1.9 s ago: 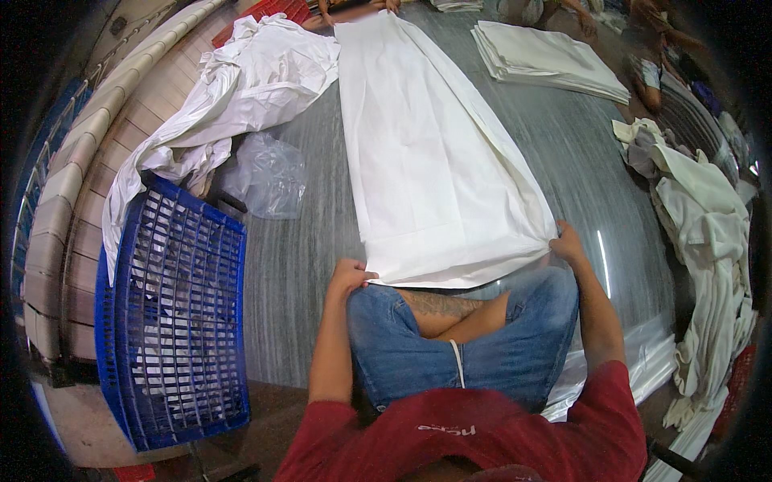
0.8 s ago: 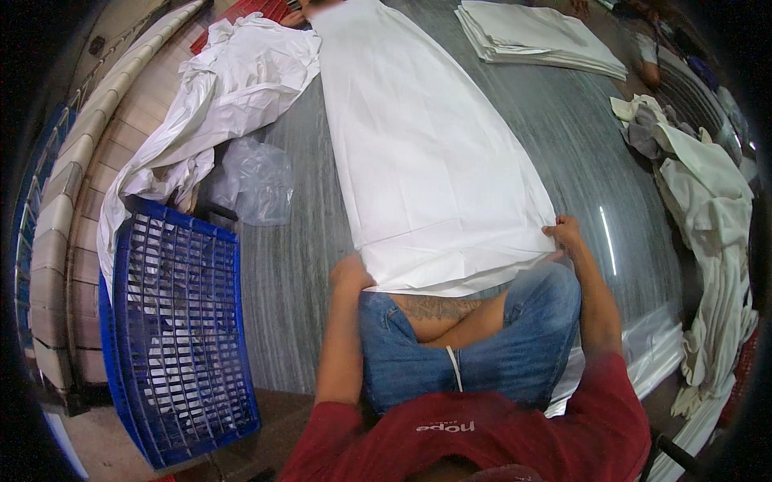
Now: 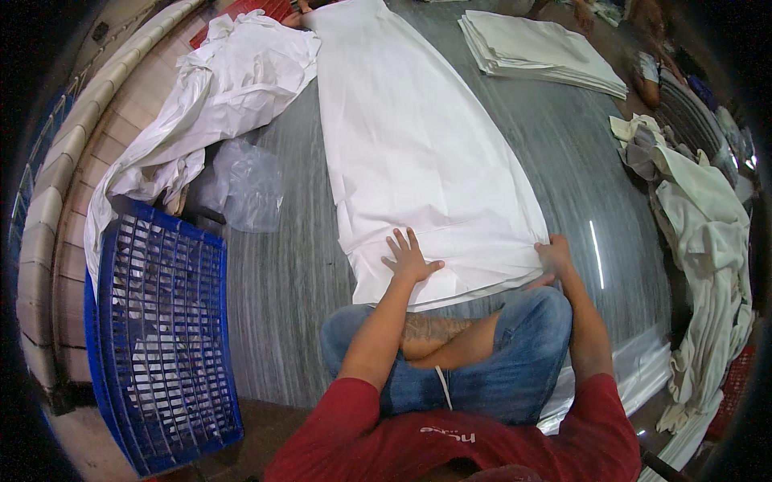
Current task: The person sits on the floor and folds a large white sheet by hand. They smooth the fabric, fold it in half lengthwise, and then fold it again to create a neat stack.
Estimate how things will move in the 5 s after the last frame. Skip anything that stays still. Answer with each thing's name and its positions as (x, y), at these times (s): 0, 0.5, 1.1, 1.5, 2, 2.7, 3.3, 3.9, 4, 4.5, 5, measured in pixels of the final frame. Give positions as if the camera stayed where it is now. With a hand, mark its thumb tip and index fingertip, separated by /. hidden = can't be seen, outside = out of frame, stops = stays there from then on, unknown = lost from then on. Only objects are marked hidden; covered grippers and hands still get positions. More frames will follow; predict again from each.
large white sheet: (420, 159) (418, 161) (420, 154) (422, 156) (386, 159) (383, 166) (383, 144) (390, 142) (367, 144) (379, 146) (382, 144)
right hand: (537, 246)/(541, 244) (539, 243)/(542, 240) (542, 240)/(545, 238) (542, 233)/(546, 226) (467, 261)/(460, 251) (443, 264)/(435, 246) (443, 265)/(435, 252) (450, 264)/(441, 250) (442, 264)/(433, 250) stops

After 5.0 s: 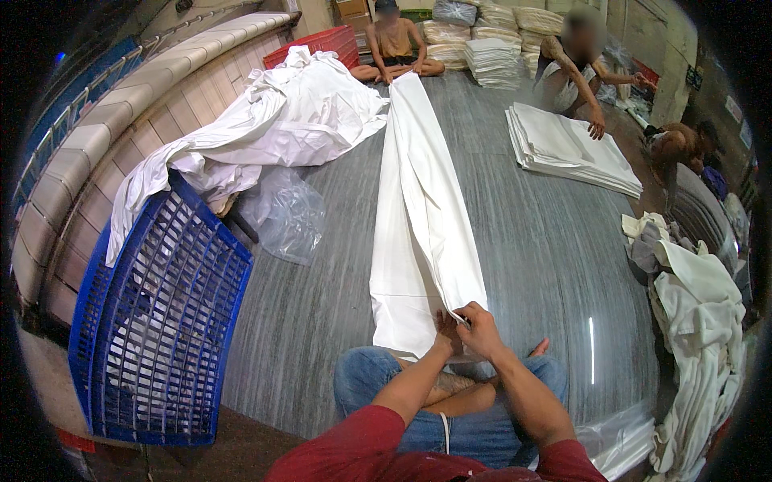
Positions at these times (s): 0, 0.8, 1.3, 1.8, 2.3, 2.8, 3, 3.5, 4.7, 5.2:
large white sheet: (426, 213) (425, 214) (424, 220) (438, 230) (439, 226) (433, 226) (460, 240) (465, 249) stops
right hand: (462, 325)/(456, 313) (463, 324)/(458, 311) (488, 312)/(487, 299) (538, 310)/(549, 302) (558, 313)/(560, 304) (547, 301)/(548, 301) (585, 311)/(588, 305) (576, 328)/(578, 320) (569, 319)/(567, 322) (561, 304)/(557, 306)

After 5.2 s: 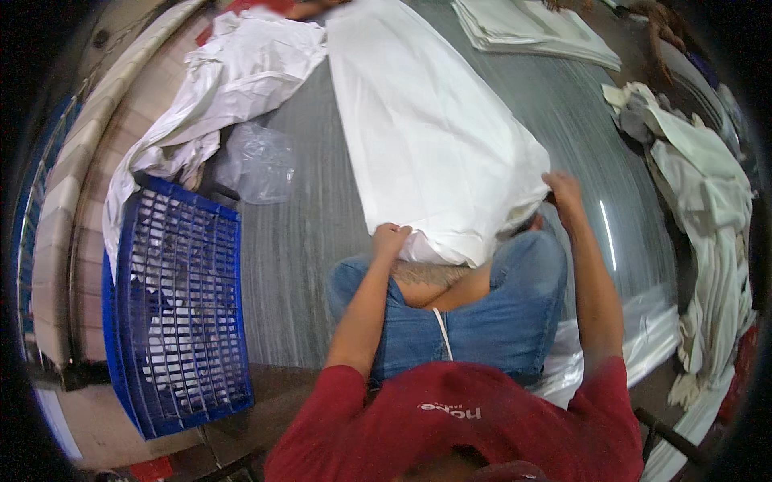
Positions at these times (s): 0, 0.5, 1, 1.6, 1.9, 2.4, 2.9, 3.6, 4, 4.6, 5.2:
large white sheet: (425, 135) (443, 128) (423, 171) (421, 166) (419, 164) (423, 159) (430, 156) (456, 140) (448, 145) (459, 123) (443, 122)
left hand: (415, 229)/(403, 232) (346, 227)/(346, 222) (320, 298)/(322, 296) (326, 305)/(325, 303) (327, 304)/(329, 303) (328, 304)/(330, 303) (344, 310)/(344, 306) (387, 286)/(388, 283) (388, 284)/(389, 282) (398, 258)/(396, 256) (376, 258)/(376, 254)
right hand: (547, 175)/(543, 179) (585, 166)/(581, 170) (579, 213)/(578, 221) (578, 227)/(579, 232) (577, 228)/(578, 234) (575, 227)/(575, 232) (601, 213)/(598, 213) (615, 198)/(612, 199) (598, 192)/(598, 196) (599, 210)/(598, 210) (583, 197)/(584, 200)

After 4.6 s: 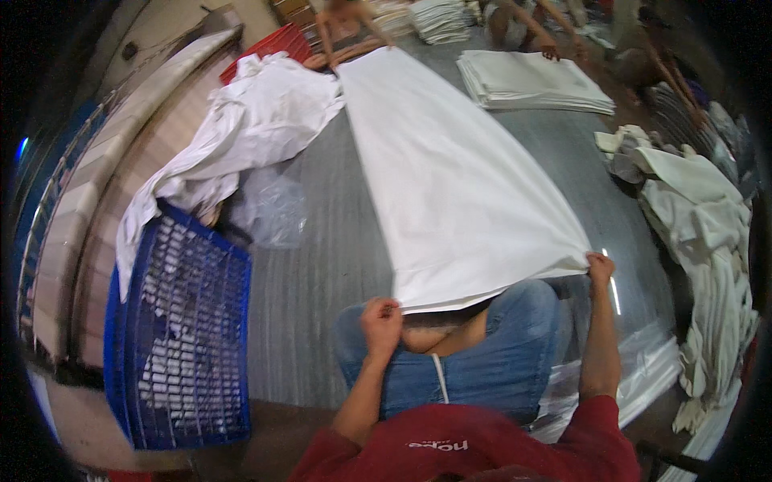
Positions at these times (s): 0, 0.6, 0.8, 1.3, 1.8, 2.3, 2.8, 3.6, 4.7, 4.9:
large white sheet: (449, 183) (434, 183) (436, 181) (420, 184) (419, 197) (409, 191) (394, 193) (413, 176) (408, 180) (403, 181)
left hand: (393, 311)/(391, 310) (372, 312)/(372, 308) (366, 307)/(367, 303) (349, 302)/(350, 298) (409, 274)/(408, 261) (459, 254)/(468, 252) (450, 260)/(463, 259) (447, 249)/(465, 250) stops
right hand: (585, 253)/(584, 254) (569, 243)/(570, 245) (563, 244)/(565, 246) (544, 250)/(547, 254) (537, 260)/(542, 249) (485, 256)/(478, 238) (430, 286)/(423, 267) (486, 248)/(490, 236) (493, 261)/(494, 251) (455, 289)/(450, 275)

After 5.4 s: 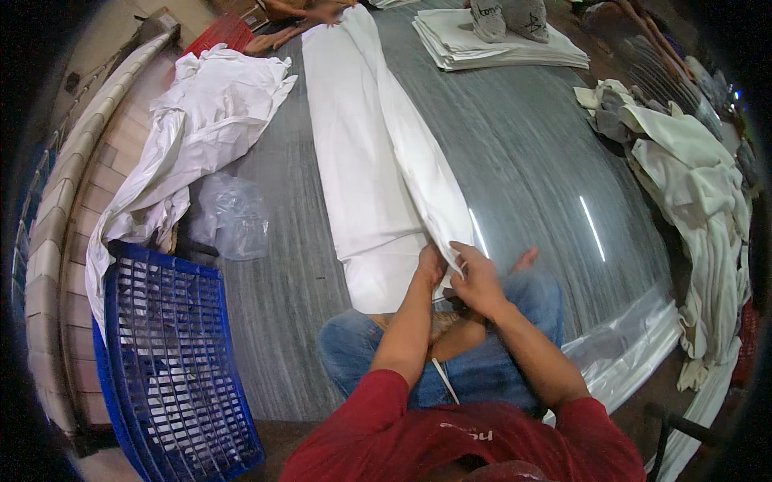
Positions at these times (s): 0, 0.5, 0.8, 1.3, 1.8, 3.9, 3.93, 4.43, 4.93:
large white sheet: (380, 163) (375, 165) (356, 174) (367, 181) (357, 176) (366, 171) (358, 170) (358, 167) (362, 165)
left hand: (437, 235)/(450, 233) (425, 237)/(435, 238) (364, 236)/(380, 231) (376, 256)/(373, 255) (367, 245)/(356, 241) (372, 276)/(357, 279) (370, 276)/(353, 280) (369, 271)/(362, 275) (376, 275)/(368, 278)
right hand: (459, 274)/(455, 246) (430, 272)/(420, 249) (388, 281)/(374, 260) (403, 259)/(403, 241) (415, 287)/(416, 253) (453, 266)/(459, 265) (450, 266)/(456, 265) (450, 259)/(455, 260) (458, 260)/(464, 257)

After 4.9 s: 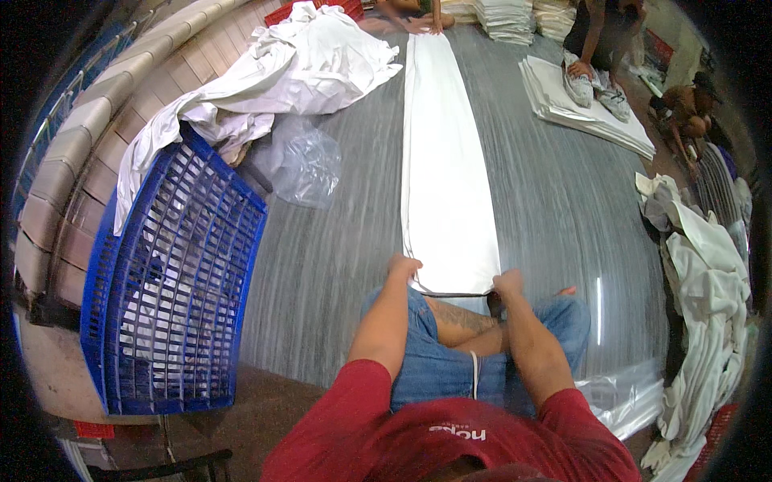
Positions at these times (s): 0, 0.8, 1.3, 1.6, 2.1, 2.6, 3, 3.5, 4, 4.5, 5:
large white sheet: (446, 166) (446, 166) (449, 168) (456, 167) (465, 170) (459, 180) (462, 182) (470, 182) stops
left hand: (421, 268)/(410, 269) (424, 278)/(416, 278) (424, 277)/(416, 275) (426, 253)/(421, 255) (427, 267)/(415, 265) (424, 285)/(412, 275) (421, 268)/(408, 250) (417, 262)/(403, 245) (419, 259)/(406, 244) stops
right hand: (498, 281)/(503, 281) (498, 287)/(505, 284) (497, 286)/(502, 284) (515, 270)/(518, 275) (517, 279)/(521, 279) (505, 299)/(507, 294) (499, 287)/(500, 284) (492, 290)/(491, 283) (494, 290)/(490, 283) (490, 294)/(486, 289) (491, 297)/(488, 291)

